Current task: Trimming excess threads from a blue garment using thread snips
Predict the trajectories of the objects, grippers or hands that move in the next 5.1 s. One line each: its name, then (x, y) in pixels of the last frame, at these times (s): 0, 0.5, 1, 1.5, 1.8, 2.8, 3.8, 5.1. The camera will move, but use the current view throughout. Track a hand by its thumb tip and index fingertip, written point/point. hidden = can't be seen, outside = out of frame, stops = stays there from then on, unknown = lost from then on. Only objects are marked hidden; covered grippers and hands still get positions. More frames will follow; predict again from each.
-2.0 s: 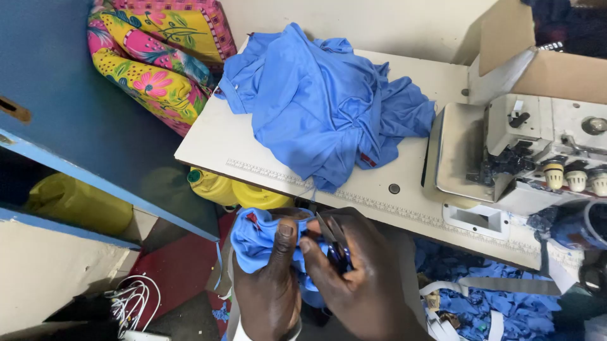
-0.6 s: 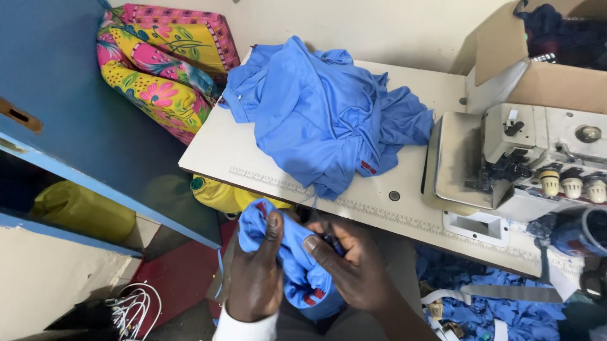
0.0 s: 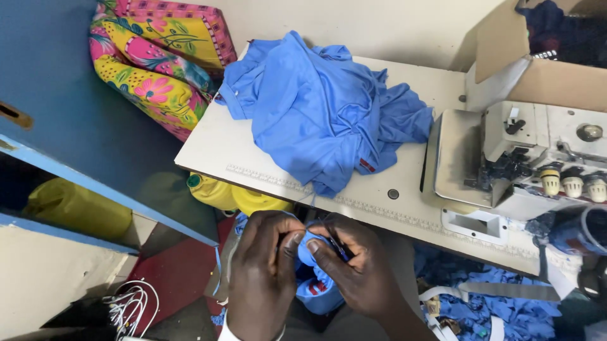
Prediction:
blue garment with red trim: (315, 273) (319, 258) (322, 266) (320, 263) (308, 265) (300, 272) (303, 273) (298, 268)
blue-handled thread snips: (337, 244) (355, 228) (357, 226) (351, 214) (367, 210) (335, 264) (335, 262) (327, 265)
left hand: (291, 231)/(300, 228) (278, 230)/(293, 246) (310, 235)/(319, 228) (304, 249)/(312, 241) (292, 242)/(295, 233) (294, 250)/(302, 242) (290, 253)/(301, 244) (291, 247)/(306, 245)
right hand: (310, 242)/(302, 238) (332, 229)/(325, 224) (330, 230)/(323, 223) (318, 226)/(326, 202) (351, 221)/(341, 202) (329, 269)/(304, 270) (326, 266)/(294, 260) (317, 271)/(301, 277)

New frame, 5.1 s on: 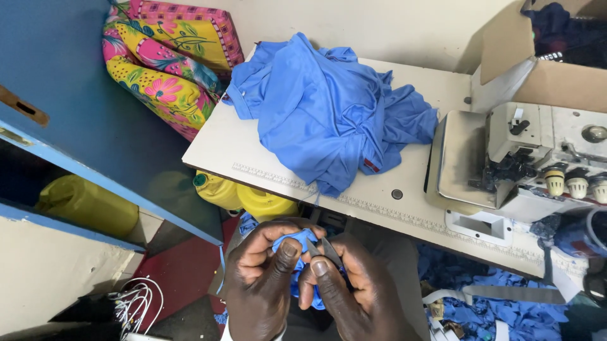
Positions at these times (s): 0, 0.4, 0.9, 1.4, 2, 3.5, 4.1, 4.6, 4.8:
right hand: (318, 263)/(302, 269) (319, 260)/(302, 265) (322, 261)/(300, 261) (326, 263)/(312, 283) (322, 251)/(302, 255) (319, 260)/(302, 261) (317, 263)/(296, 257) stops

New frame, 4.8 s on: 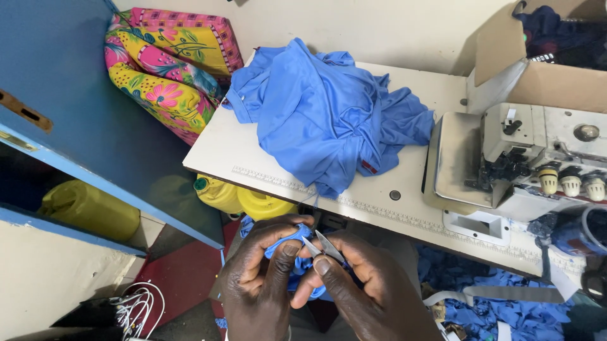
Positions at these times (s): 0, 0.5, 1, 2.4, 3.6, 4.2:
right hand: (316, 258)/(293, 255) (318, 257)/(298, 267) (315, 260)/(291, 255) (307, 257)/(288, 252) (310, 259)/(292, 254) (309, 260)/(292, 260)

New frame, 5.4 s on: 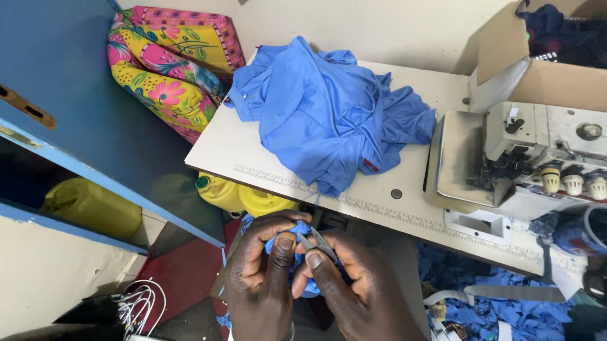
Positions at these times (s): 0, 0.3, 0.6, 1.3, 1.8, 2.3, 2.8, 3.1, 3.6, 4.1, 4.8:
blue garment with red trim: (300, 256) (301, 252) (302, 251) (312, 260) (308, 256) (297, 256) (291, 232) (295, 225) (309, 234) stops
blue-handled thread snips: (322, 248) (320, 256) (320, 256) (371, 210) (346, 216) (344, 242) (318, 262) (316, 256) (348, 223) (335, 242) (340, 243)
left hand: (285, 232)/(301, 236) (287, 236)/(300, 233) (288, 235)/(303, 232) (297, 244)/(300, 218) (289, 246)/(290, 233) (261, 236)/(270, 244) (281, 228)/(268, 242) (274, 219)/(288, 230) (301, 220)/(306, 228) (294, 227)/(303, 222) (297, 231)/(309, 234)
right hand: (311, 253)/(292, 257) (312, 263)/(295, 272) (312, 262)/(296, 258) (348, 216)/(343, 218) (321, 234)/(321, 224) (308, 248)/(314, 245) (299, 250)/(291, 243) (305, 245)/(296, 234) (342, 228)/(331, 221) (322, 242)/(307, 251) (328, 245)/(328, 280)

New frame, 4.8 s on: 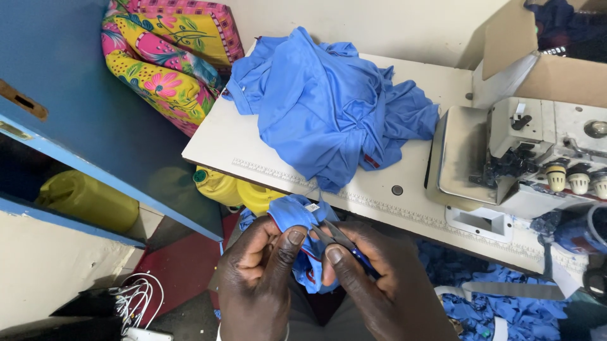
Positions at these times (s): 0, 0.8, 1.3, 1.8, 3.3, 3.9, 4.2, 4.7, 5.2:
blue garment with red trim: (307, 237) (307, 238) (308, 247) (310, 248) (320, 254) (309, 255) (308, 257) (310, 257) (320, 259)
blue-handled thread snips: (343, 243) (341, 244) (336, 238) (345, 248) (361, 246) (343, 253) (343, 253) (340, 254) (396, 238)
left hand: (298, 229)/(310, 232) (303, 233)/(314, 236) (298, 230)/(312, 238) (295, 230)/(311, 234) (302, 226)/(309, 248) (295, 228)/(308, 242) (295, 228)/(300, 251) (297, 229)/(306, 249) (289, 223)/(284, 259)
right hand: (331, 245)/(330, 281) (328, 247)/(328, 276) (330, 248)/(311, 248) (334, 248)/(336, 287) (354, 254)/(338, 250) (330, 258)/(312, 246) (330, 257)/(314, 258) (328, 257)/(329, 280) (384, 247)/(378, 237)

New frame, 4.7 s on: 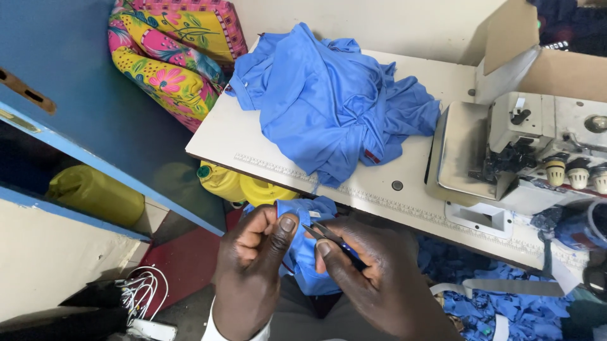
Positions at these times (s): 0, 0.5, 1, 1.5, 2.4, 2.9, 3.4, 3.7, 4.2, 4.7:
blue garment with red trim: (303, 244) (314, 247) (300, 246) (303, 244) (310, 255) (309, 248) (310, 252) (309, 251) (312, 252) (319, 256)
blue-handled thread snips: (332, 241) (388, 226) (332, 239) (342, 241) (340, 216) (344, 209) (336, 217) (339, 215) (335, 219) (344, 215)
left hand: (291, 217)/(300, 236) (284, 212)/(279, 247) (284, 213)/(301, 235) (283, 209)/(287, 235) (317, 225)/(308, 216) (303, 218)/(296, 208) (301, 218)/(300, 218) (302, 220)/(304, 219) (303, 224)/(305, 238) (305, 228)/(297, 245)
right hand: (320, 242)/(321, 266) (376, 235)/(370, 225) (317, 240)/(314, 265) (329, 245)/(312, 254) (316, 230)/(311, 215) (323, 220)/(308, 207) (312, 224)/(307, 218) (316, 220)/(312, 222) (316, 223)/(312, 225) (325, 232)/(324, 234)

